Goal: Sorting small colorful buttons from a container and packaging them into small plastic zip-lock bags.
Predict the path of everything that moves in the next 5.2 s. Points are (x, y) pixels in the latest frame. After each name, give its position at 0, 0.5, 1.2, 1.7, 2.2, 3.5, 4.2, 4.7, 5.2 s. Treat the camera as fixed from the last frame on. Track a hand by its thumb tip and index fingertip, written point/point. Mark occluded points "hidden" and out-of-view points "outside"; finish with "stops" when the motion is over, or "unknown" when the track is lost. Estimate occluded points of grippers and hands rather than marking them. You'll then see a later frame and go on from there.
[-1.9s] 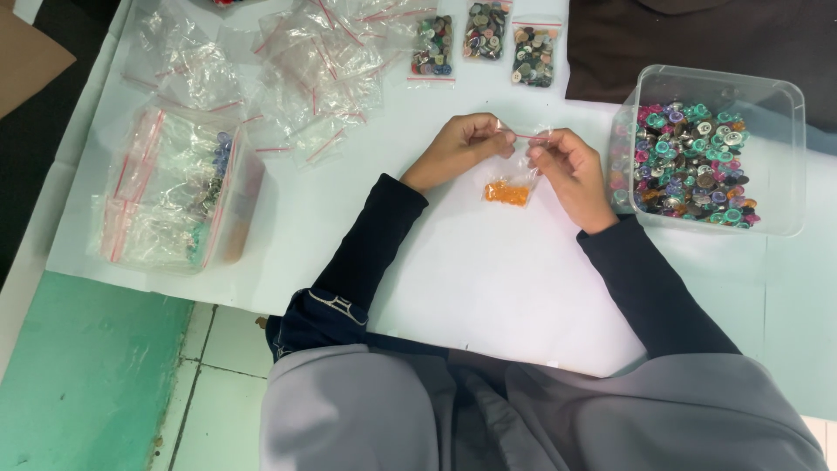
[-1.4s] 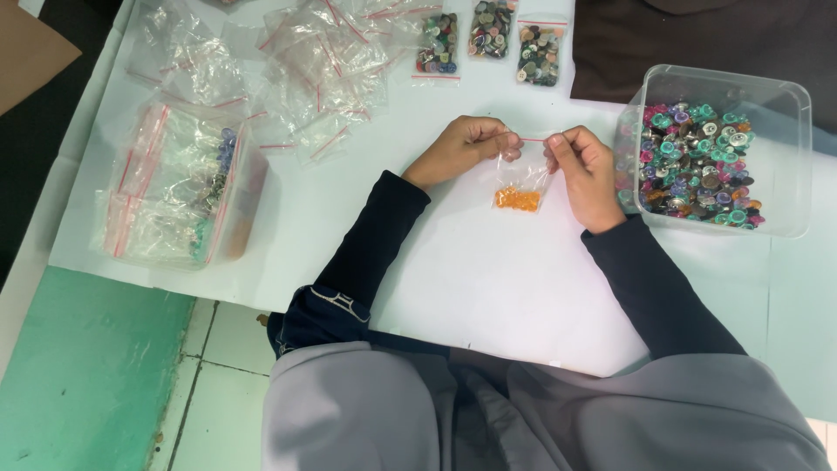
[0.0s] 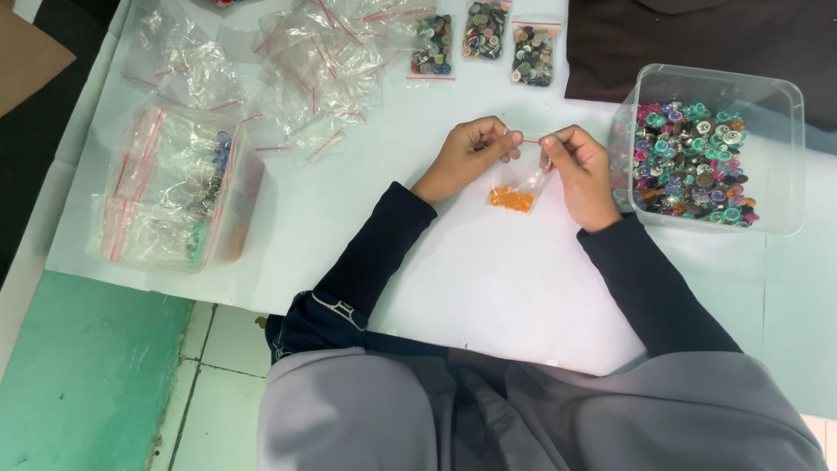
zip-lock bag of orange buttons: (518, 178) (516, 152) (528, 142) (528, 138) (462, 149) (189, 231) (182, 234) (167, 231) (167, 231)
left hand: (519, 137)/(517, 150) (502, 117)/(505, 130) (522, 146)/(518, 146) (514, 158)/(512, 145) (445, 170)/(443, 160) (116, 240)/(85, 228) (104, 224)/(77, 222) (380, 214)/(364, 200) (490, 192)/(487, 173)
right hand: (548, 138)/(545, 146) (542, 144)/(535, 141) (537, 144)/(534, 146) (515, 162)/(523, 140) (454, 184)/(457, 161) (169, 231)/(145, 216) (143, 205)/(165, 213) (366, 204)/(357, 190) (499, 178)/(493, 144)

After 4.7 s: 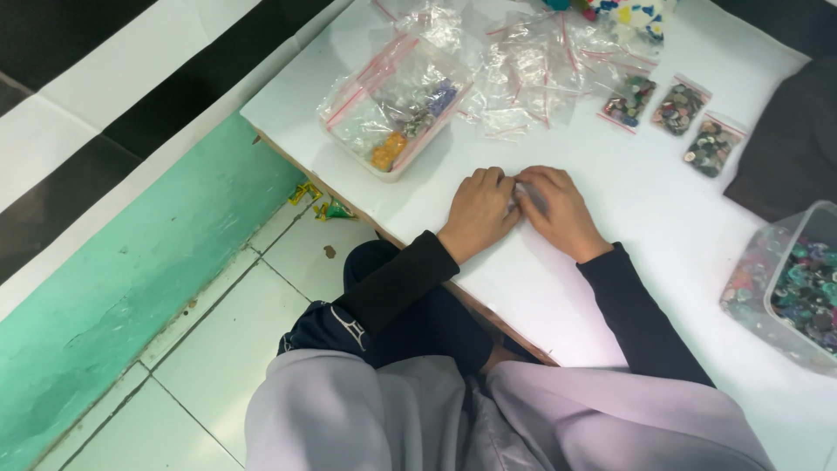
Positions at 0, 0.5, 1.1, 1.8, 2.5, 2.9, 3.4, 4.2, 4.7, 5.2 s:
teal button: hidden hidden hidden hidden hidden hidden hidden hidden (834, 293) outside
left hand: (517, 209)/(509, 192) (616, 239)/(621, 222) (744, 300)/(796, 268) (778, 289)/(804, 274) (830, 278)/outside (770, 287)/(805, 280) (787, 267)/(815, 265) (826, 292)/(809, 284) (784, 315)/(792, 301) outside
right hand: (520, 195)/(517, 180) (643, 229)/(660, 199) (818, 341)/outside (804, 318)/(819, 288) outside outside (819, 303)/(820, 291) outside/(833, 282) outside outside

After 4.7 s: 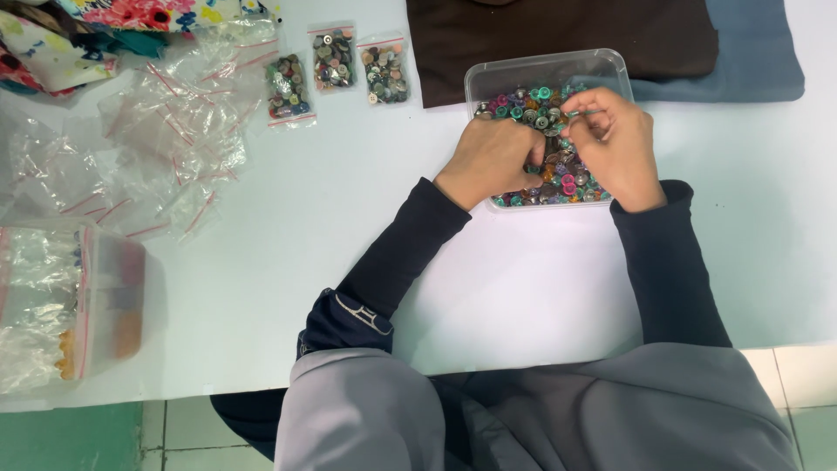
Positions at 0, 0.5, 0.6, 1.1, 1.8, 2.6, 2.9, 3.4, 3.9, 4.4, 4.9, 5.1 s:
teal button: hidden (497, 122) (448, 125) (418, 147) (384, 173) (387, 161) stops
teal button: (572, 118) (569, 133) (501, 193) (409, 171) (423, 166) (426, 157) stops
teal button: hidden hidden hidden hidden hidden hidden hidden hidden hidden hidden (490, 80) (387, 106)
left hand: (535, 182)/(530, 167) (499, 130)/(503, 115) (450, 132)/(450, 115) (377, 181)/(378, 166) (391, 180)/(386, 161) (517, 114)/(523, 112) (511, 120)/(514, 130) (527, 111)/(530, 95) (539, 102)/(536, 88) (529, 96)/(519, 91) (491, 89)/(499, 74) (387, 116)/(390, 101)
right hand: (579, 124)/(565, 109) (564, 139)/(572, 121) (482, 195)/(487, 179) (409, 178)/(399, 170) (423, 176)/(412, 159) (544, 123)/(532, 86) (539, 129)/(541, 103) (545, 114)/(535, 106) (553, 103)/(531, 82) (546, 105)/(536, 71) (524, 81)/(518, 74) (460, 138)/(461, 118)

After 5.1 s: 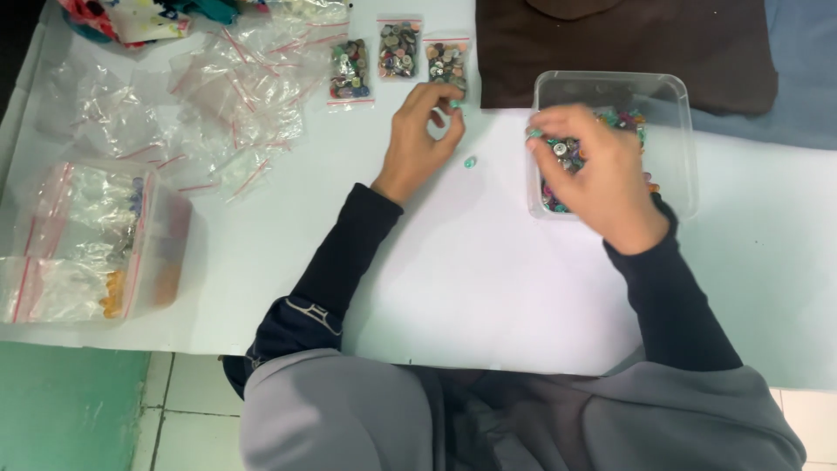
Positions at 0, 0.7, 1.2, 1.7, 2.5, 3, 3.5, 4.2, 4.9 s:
teal button: (455, 103) (370, 161) (372, 155) hidden hidden (380, 156) stops
teal button: (535, 132) (407, 161) (410, 154) stops
left hand: (455, 113)/(461, 98) (374, 165)/(375, 153) (375, 164)/(377, 149) (410, 171)/(407, 149) (444, 159)/(440, 131) (561, 150)/(566, 141) (556, 144)/(555, 154) (593, 136)/(573, 142) (586, 125)/(594, 125)
right hand: (533, 142)/(538, 123) (405, 166)/(406, 158) (438, 163)/(434, 157) (462, 161)/(455, 143) (473, 187)/(460, 176) (584, 160)/(576, 133) (595, 156)/(588, 137) (635, 119)/(620, 103) (632, 126)/(625, 110)

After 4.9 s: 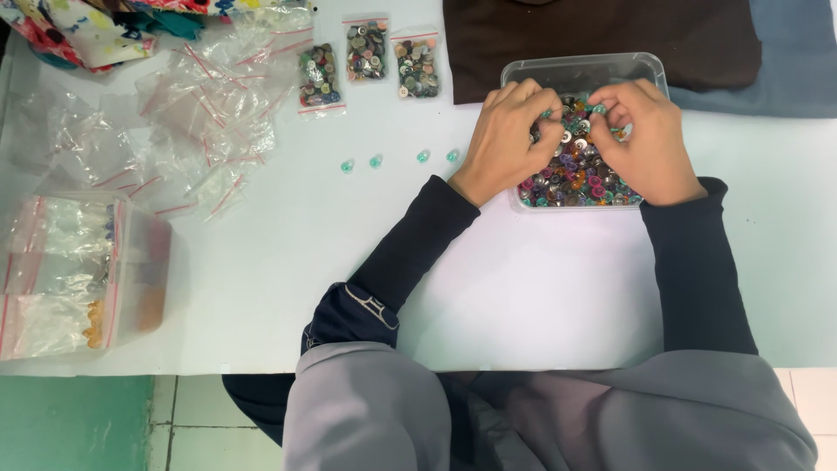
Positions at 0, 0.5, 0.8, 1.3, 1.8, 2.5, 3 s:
teal button: (547, 114) (417, 153) (413, 179) (419, 174) stops
teal button: (598, 109) (505, 164) (456, 194) (459, 170) (456, 169) (452, 168) hidden
left hand: (546, 123)/(554, 123) (425, 170)/(425, 146) (414, 188)/(416, 175) (415, 184)/(419, 167) (533, 175)/(539, 162) (544, 179)/(547, 148) (569, 133)/(576, 101)
right hand: (597, 119)/(589, 103) (447, 245)/(439, 243) (450, 199)/(445, 191) (455, 180)/(446, 166) (573, 123)/(559, 93) (568, 183)/(567, 126) (595, 130)/(588, 96)

